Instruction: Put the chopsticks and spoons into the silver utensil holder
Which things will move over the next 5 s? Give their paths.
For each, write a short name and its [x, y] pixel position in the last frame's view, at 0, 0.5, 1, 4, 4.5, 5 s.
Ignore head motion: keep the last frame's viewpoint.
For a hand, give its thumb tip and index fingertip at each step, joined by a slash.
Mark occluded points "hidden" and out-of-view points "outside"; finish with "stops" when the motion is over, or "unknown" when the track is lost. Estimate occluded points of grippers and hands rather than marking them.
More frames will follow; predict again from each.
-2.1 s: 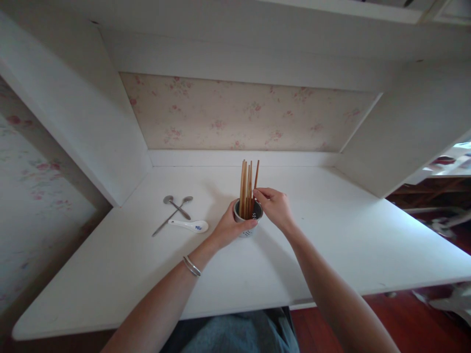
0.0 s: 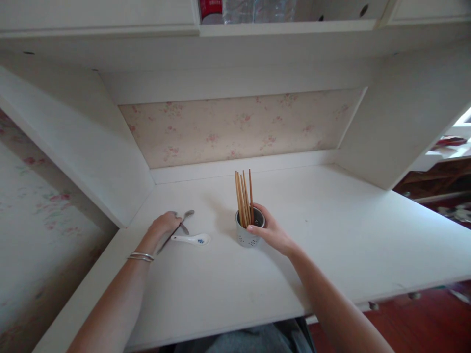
large metal spoon: [183, 213] [192, 198] [231, 190] [236, 206] stops
slender metal spoon: [175, 230] [175, 230] [175, 230] [168, 195] [267, 186] [256, 202]
right hand: [248, 227]/[250, 206] [248, 228]/[251, 206] [246, 229]/[253, 205] [166, 189]/[170, 193] [268, 180]/[266, 182] [254, 204]/[253, 210]

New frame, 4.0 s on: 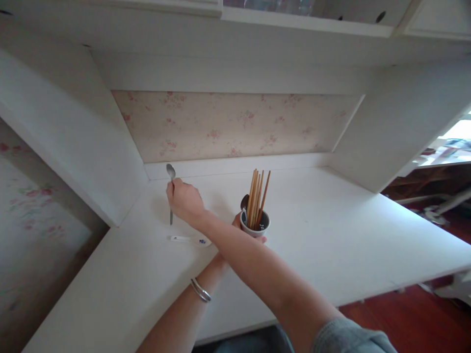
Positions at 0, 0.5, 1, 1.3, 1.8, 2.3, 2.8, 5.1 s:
silver perforated utensil holder: [255, 226] [256, 227] [255, 228] [256, 228] [255, 233] [254, 230] [255, 231] [315, 194]
slender metal spoon: [171, 192] [279, 186] [262, 202] [262, 201] [337, 178] stops
white ceramic soup spoon: [190, 240] [190, 240] [190, 240] [190, 240] [190, 240] [199, 241] [247, 198] [319, 186]
left hand: [266, 239]/[253, 216] [269, 240]/[255, 217] [267, 239]/[253, 215] [268, 240]/[253, 214] [238, 235]/[236, 222] [202, 240]/[201, 244] [253, 193]/[246, 193] [233, 233]/[234, 231]
right hand: [170, 187]/[173, 190] [285, 181]/[281, 183] [263, 205]/[260, 211] [263, 211]/[258, 208] [253, 232]/[254, 207] [253, 232]/[255, 207] [253, 232]/[256, 206] [308, 202]/[319, 191]

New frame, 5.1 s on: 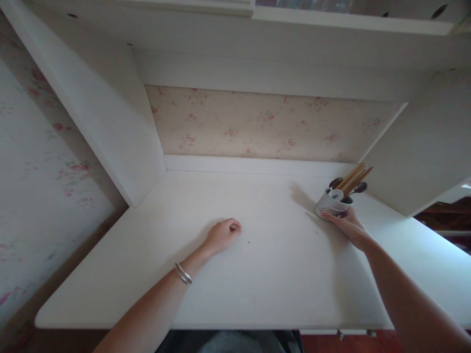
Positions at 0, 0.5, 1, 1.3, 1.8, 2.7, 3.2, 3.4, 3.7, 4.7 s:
left hand: [238, 230]/[240, 229] [239, 234]/[242, 233] [239, 237]/[242, 235] [240, 237]/[241, 237] [239, 238]/[240, 240] [239, 229]/[241, 231] stops
right hand: [323, 212]/[337, 203] [293, 221]/[292, 224] [237, 225]/[233, 227] [238, 226]/[236, 230] stops

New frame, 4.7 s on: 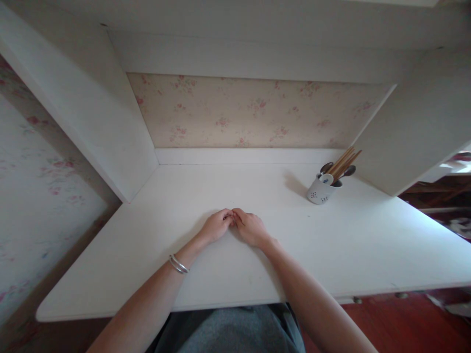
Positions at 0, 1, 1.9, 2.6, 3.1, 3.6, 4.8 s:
silver perforated utensil holder: [322, 190] [322, 190] [322, 190] [322, 190] [322, 190] [318, 185] [238, 224]
left hand: [230, 218]/[235, 220] [231, 218]/[234, 222] [232, 217]/[235, 221] [231, 218]/[235, 221] [233, 217]/[236, 218] [237, 213]/[236, 210] unknown
right hand: [234, 215]/[231, 216] [234, 215]/[232, 218] [234, 216]/[232, 217] [234, 216]/[231, 217] [304, 189]/[315, 189] [306, 184]/[320, 182] [241, 210]/[227, 223]

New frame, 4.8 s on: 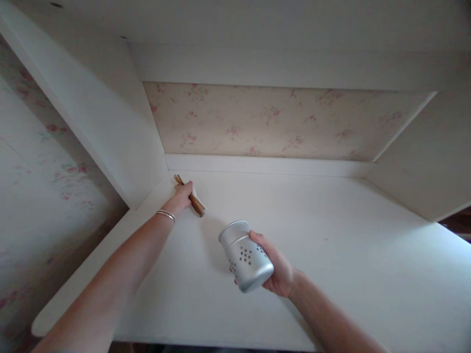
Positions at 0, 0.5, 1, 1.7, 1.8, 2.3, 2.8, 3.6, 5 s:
silver perforated utensil holder: [247, 257] [251, 252] [247, 246] [219, 176] stops
bunch of chopsticks and spoons: hidden [187, 182] [185, 186] [183, 193] stops
right hand: [250, 232]/[233, 245] [254, 233]/[241, 247] [250, 231]/[239, 242] [214, 180]/[225, 171] [213, 180]/[225, 170] [229, 220]/[226, 217] [245, 234]/[239, 237] [242, 234]/[238, 243] [242, 235]/[238, 244]

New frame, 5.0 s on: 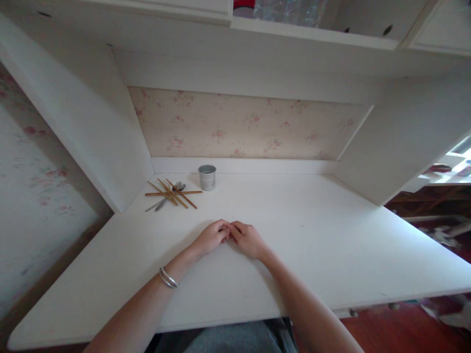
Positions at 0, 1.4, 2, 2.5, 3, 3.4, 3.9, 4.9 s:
bunch of chopsticks and spoons: [171, 194] [171, 194] [171, 194] [171, 194] [171, 194] [171, 194] [177, 194] [182, 223]
left hand: [232, 230]/[233, 231] [230, 232]/[233, 233] [230, 231]/[234, 231] [230, 230]/[234, 232] [230, 231]/[233, 232] [200, 197]/[203, 197] [191, 189]/[185, 187] [193, 206]/[191, 201]

